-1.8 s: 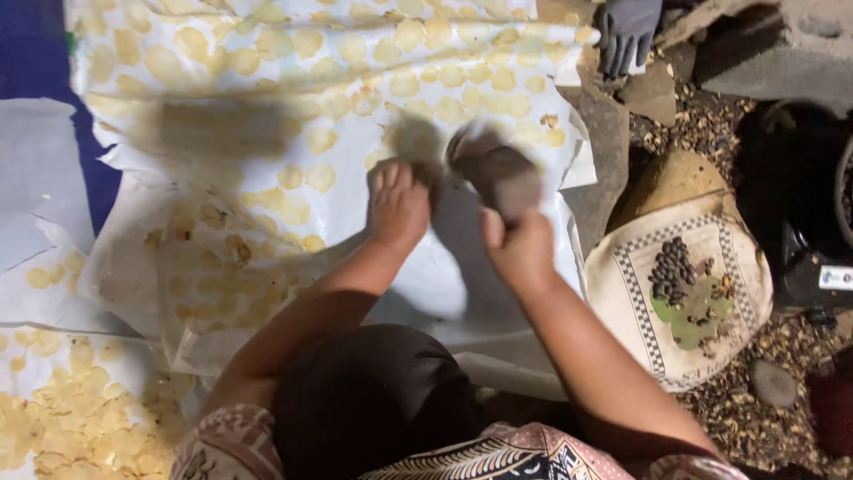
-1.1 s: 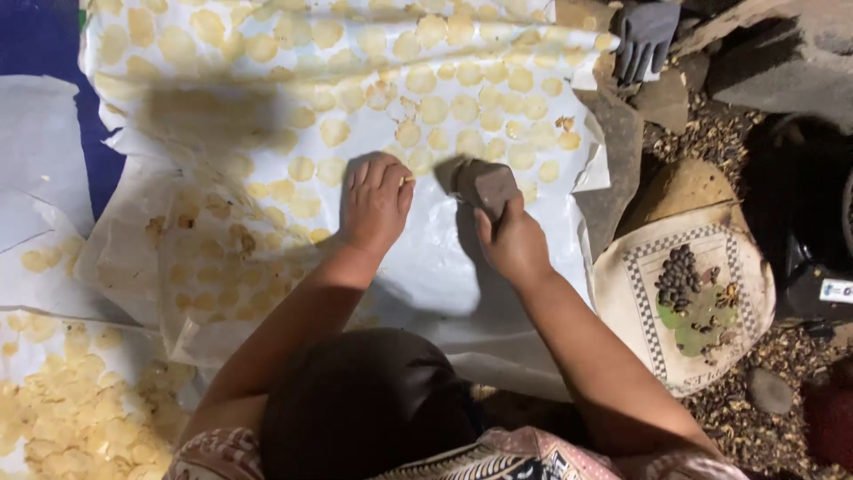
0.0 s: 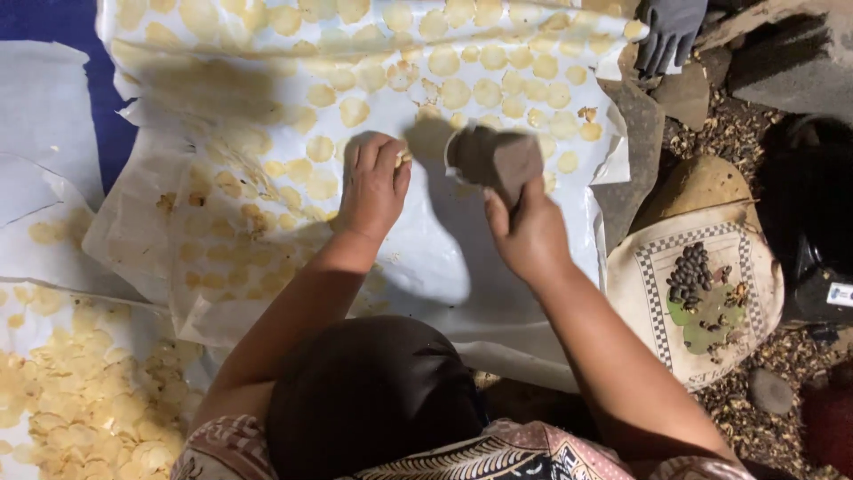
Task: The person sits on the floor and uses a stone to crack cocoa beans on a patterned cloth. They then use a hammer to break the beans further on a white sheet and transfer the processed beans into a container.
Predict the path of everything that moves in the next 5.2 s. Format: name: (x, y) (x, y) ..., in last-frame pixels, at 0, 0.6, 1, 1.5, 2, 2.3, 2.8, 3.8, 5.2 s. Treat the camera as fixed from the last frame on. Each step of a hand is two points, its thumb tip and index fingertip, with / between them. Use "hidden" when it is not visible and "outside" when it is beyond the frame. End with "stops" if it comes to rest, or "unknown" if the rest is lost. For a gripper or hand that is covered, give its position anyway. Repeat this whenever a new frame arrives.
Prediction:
metal hammer with brown handle: (507, 167) (556, 158) (457, 172) (454, 164) (562, 238) (562, 236) (573, 249) (657, 143) (630, 183)
left hand: (410, 163)/(406, 147) (426, 182)/(419, 174) (398, 157)/(397, 154) (401, 166)/(390, 154) (408, 147)/(385, 160) (425, 113)/(426, 114) (526, 130)/(531, 129) (522, 126)/(535, 120) (482, 156)/(487, 147)
right hand: (485, 200)/(513, 195) (506, 207)/(501, 200) (453, 200)/(481, 188) (455, 200)/(482, 190) (545, 257)/(569, 268) (542, 252)/(568, 261) (556, 261)/(579, 270) (636, 171)/(658, 179) (603, 207)/(625, 217)

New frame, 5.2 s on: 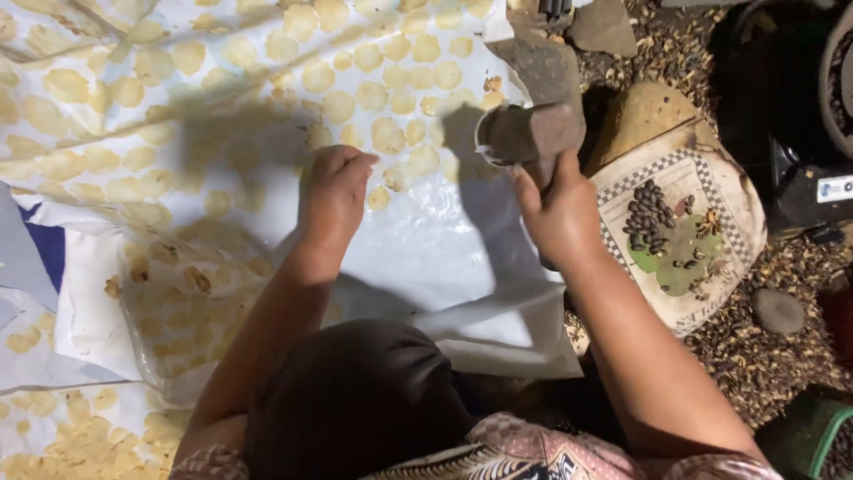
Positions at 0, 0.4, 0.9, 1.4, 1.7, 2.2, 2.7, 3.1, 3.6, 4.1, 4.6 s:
metal hammer with brown handle: (536, 144) (535, 155) (497, 215) (486, 201) (486, 149) (498, 121) stops
left hand: (373, 168)/(374, 159) (451, 201)/(463, 187) (401, 173)/(394, 137) (379, 169)/(347, 121) (386, 185)/(353, 137) (364, 184)/(345, 136) (458, 275)/(483, 191) (499, 316)/(515, 257) (525, 299)/(533, 249) (523, 305)/(525, 257) (533, 303)/(550, 261)
right hand: (510, 179)/(542, 180) (511, 193)/(542, 195) (481, 232)/(510, 235) (480, 222)/(509, 219) (468, 184)/(498, 180) (580, 196)/(594, 195) (837, 203)/(826, 198) outside (846, 201)/(851, 187) outside (830, 222)/(852, 200)

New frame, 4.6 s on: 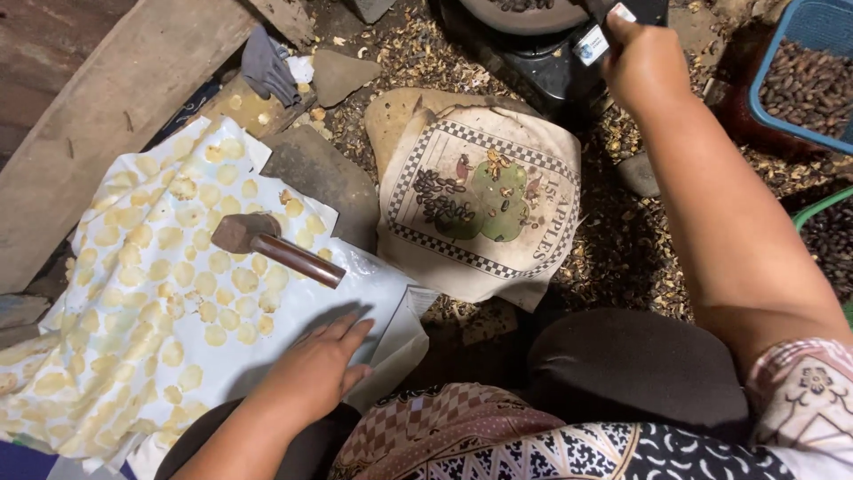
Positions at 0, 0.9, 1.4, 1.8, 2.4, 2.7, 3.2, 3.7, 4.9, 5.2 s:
round grey stone: (638, 173) (638, 173) (601, 163) (499, 186) (493, 187) (496, 180) (493, 167) (493, 186) (468, 191) (487, 175)
wooden-handled slotted ladle: (602, 16) (586, 83) stops
left hand: (364, 369)/(368, 321) (464, 196)/(461, 193) (483, 198)/(474, 178) (458, 192)/(455, 188) (473, 194)/(467, 187) (465, 194)/(461, 180) (467, 196)/(462, 186) (473, 198)/(468, 190) (460, 204)/(453, 179) (458, 198)/(457, 180)
right hand: (620, 58)/(619, 22) (621, 178)/(649, 140) (594, 180)/(608, 159) (509, 201)/(506, 166) (500, 202)/(501, 175) (503, 196)/(501, 165) (496, 184)/(497, 157) (503, 202)/(501, 172) (476, 205)/(473, 181) (492, 192)/(496, 165)

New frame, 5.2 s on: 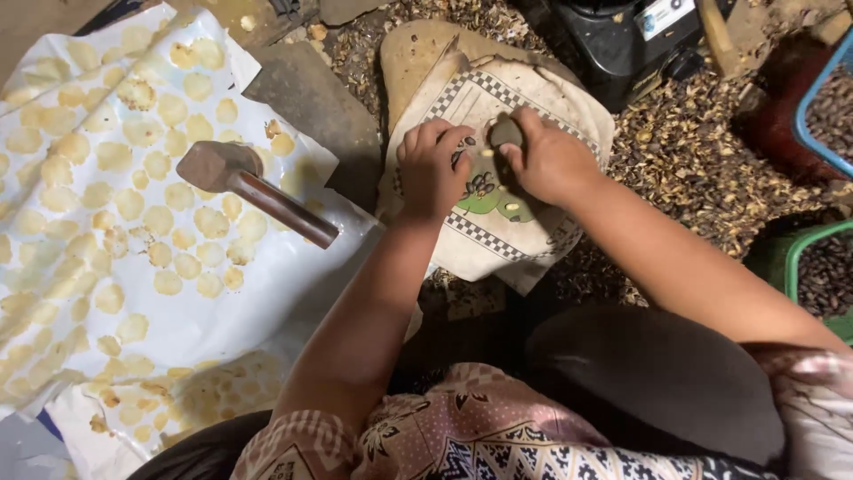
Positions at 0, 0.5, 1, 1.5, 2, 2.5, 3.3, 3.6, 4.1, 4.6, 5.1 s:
round grey stone: (505, 133) (501, 136) (500, 128) (506, 143) (505, 129) (498, 147) (496, 134) (499, 148) (477, 145) (488, 151) (476, 146)
left hand: (466, 156)/(469, 135) (473, 162)/(468, 139) (466, 158)/(465, 131) (476, 164)/(471, 147) (468, 166)/(464, 142) (458, 161)/(462, 140) (462, 166)/(463, 144) (469, 160)/(463, 147) (459, 163)/(455, 140) (461, 161)/(453, 150) (454, 164)/(451, 147)
right hand: (506, 153)/(514, 123) (505, 158)/(509, 119) (504, 146)/(507, 113) (508, 163)/(512, 124) (503, 152)/(510, 117) (503, 169)/(499, 135) (501, 153)/(497, 118) (505, 167)/(502, 138) (486, 159)/(481, 125) (492, 174)/(487, 142) (485, 166)/(478, 131)

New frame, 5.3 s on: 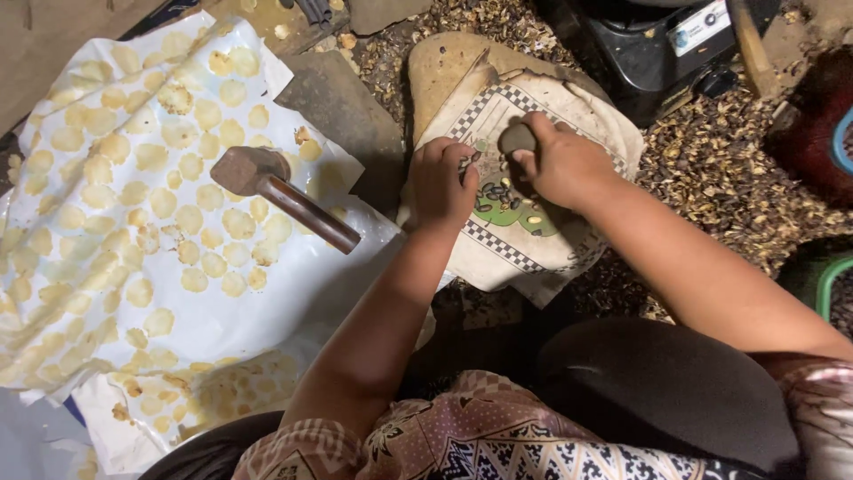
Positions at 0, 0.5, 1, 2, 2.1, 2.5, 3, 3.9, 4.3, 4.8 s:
round grey stone: (517, 139) (514, 159) (511, 131) (502, 154) (507, 144) (516, 139) (637, 133) (730, 206) stops
left hand: (472, 166)/(469, 153) (481, 166)/(477, 149) (470, 166)/(466, 145) (485, 172)/(471, 144) (489, 186)/(467, 154) (489, 195)/(468, 160) (500, 186)/(497, 186) (483, 213)/(485, 204) (467, 215)/(481, 216) (481, 209)/(487, 213)
right hand: (519, 158)/(525, 128) (521, 174)/(523, 137) (511, 151)/(519, 117) (502, 171)/(499, 142) (509, 164)/(509, 131) (521, 150)/(525, 122) (608, 144)/(632, 118) (526, 172)/(528, 169) (509, 214)/(509, 218) (553, 176)/(548, 165)

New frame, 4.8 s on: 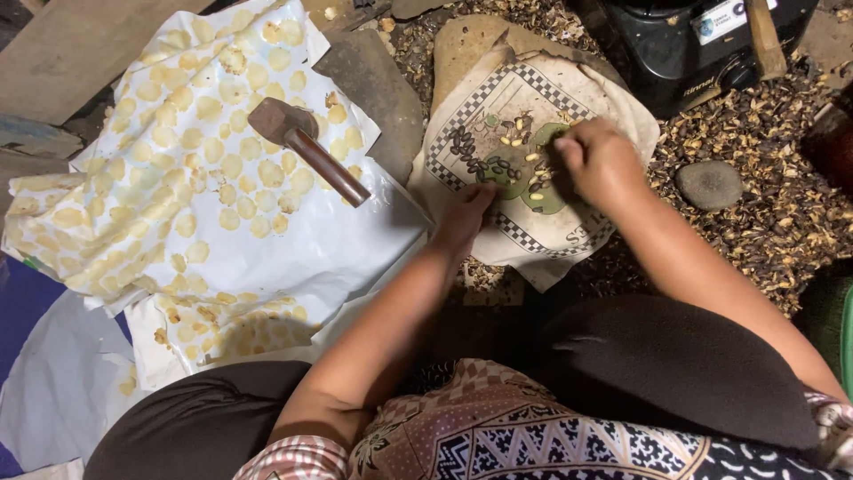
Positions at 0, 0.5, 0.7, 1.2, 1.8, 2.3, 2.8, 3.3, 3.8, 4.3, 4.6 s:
left hand: (493, 184)/(501, 190) (495, 194)/(497, 200) (506, 203)/(502, 204) (492, 195)/(506, 181) (504, 194)/(514, 198) (522, 189)/(524, 183) (522, 186)/(525, 178) (545, 197)/(540, 192) (501, 206)/(512, 197) (464, 197)/(475, 174) (465, 200)/(477, 178)
right hand: (563, 154)/(561, 143) (547, 156)/(551, 150) (546, 177)/(549, 171) (544, 194)/(549, 187) (556, 167)/(553, 158) (529, 198)/(526, 184) (556, 172)/(548, 166) (545, 189)/(544, 201) (533, 123)/(533, 132) (543, 133)/(543, 135) (540, 150)/(543, 144)

